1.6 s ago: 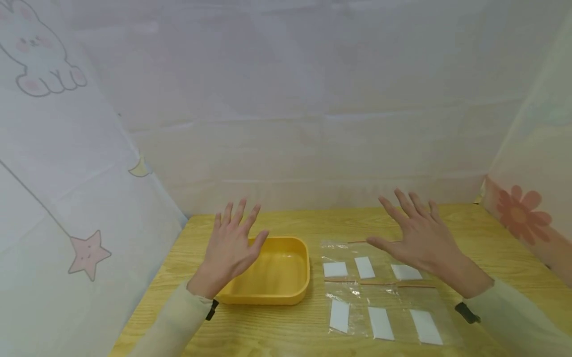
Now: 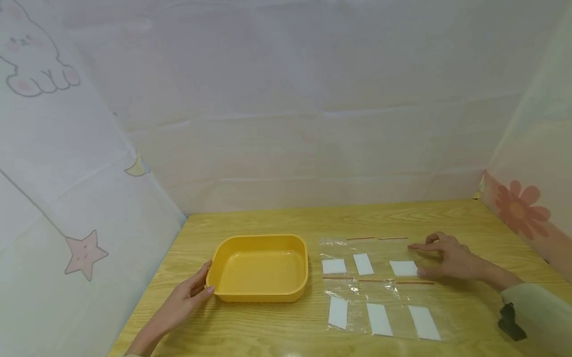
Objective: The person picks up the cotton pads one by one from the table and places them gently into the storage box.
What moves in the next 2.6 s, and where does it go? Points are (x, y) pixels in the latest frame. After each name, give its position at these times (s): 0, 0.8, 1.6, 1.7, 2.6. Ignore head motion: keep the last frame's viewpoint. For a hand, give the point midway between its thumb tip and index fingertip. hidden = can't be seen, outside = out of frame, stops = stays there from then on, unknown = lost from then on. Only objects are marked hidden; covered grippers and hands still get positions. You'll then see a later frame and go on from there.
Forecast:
white cotton pad in clear bag: (401, 260) (401, 259) (405, 254) (405, 252) (365, 231)
right hand: (421, 264) (418, 266) (419, 258) (419, 256) (378, 229)

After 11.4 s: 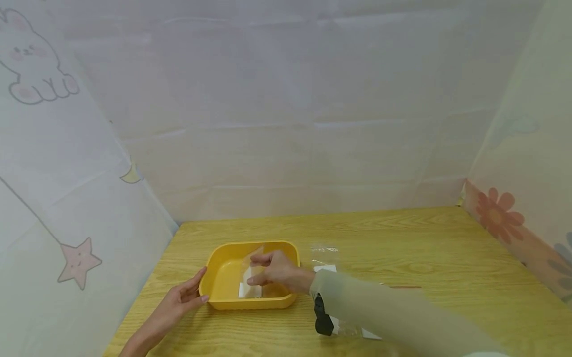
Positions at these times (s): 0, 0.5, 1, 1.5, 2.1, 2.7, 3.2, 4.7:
white cotton pad in clear bag: hidden hidden hidden (414, 327) (414, 327) (411, 310) (403, 291) (404, 290)
right hand: (254, 273) (255, 277) (261, 279) (282, 261) (385, 299) (430, 321) (416, 292) (421, 295)

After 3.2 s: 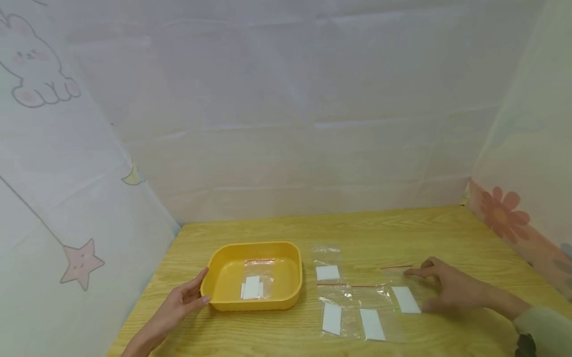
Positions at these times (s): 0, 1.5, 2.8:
white cotton pad in clear bag: (406, 292) (407, 290) (372, 251)
right hand: (420, 293) (425, 296) (383, 247)

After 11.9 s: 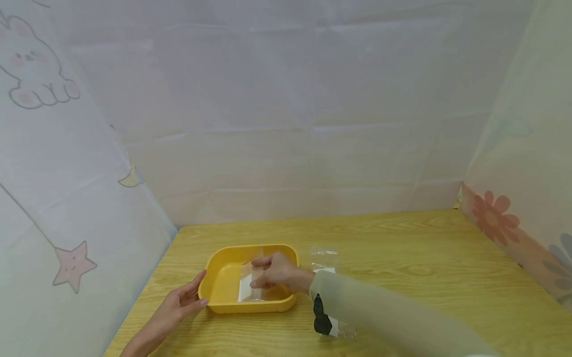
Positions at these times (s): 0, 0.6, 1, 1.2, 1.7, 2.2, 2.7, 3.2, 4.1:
white cotton pad in clear bag: (324, 261) (324, 261) (324, 261) (324, 261) (325, 268) (334, 267) stops

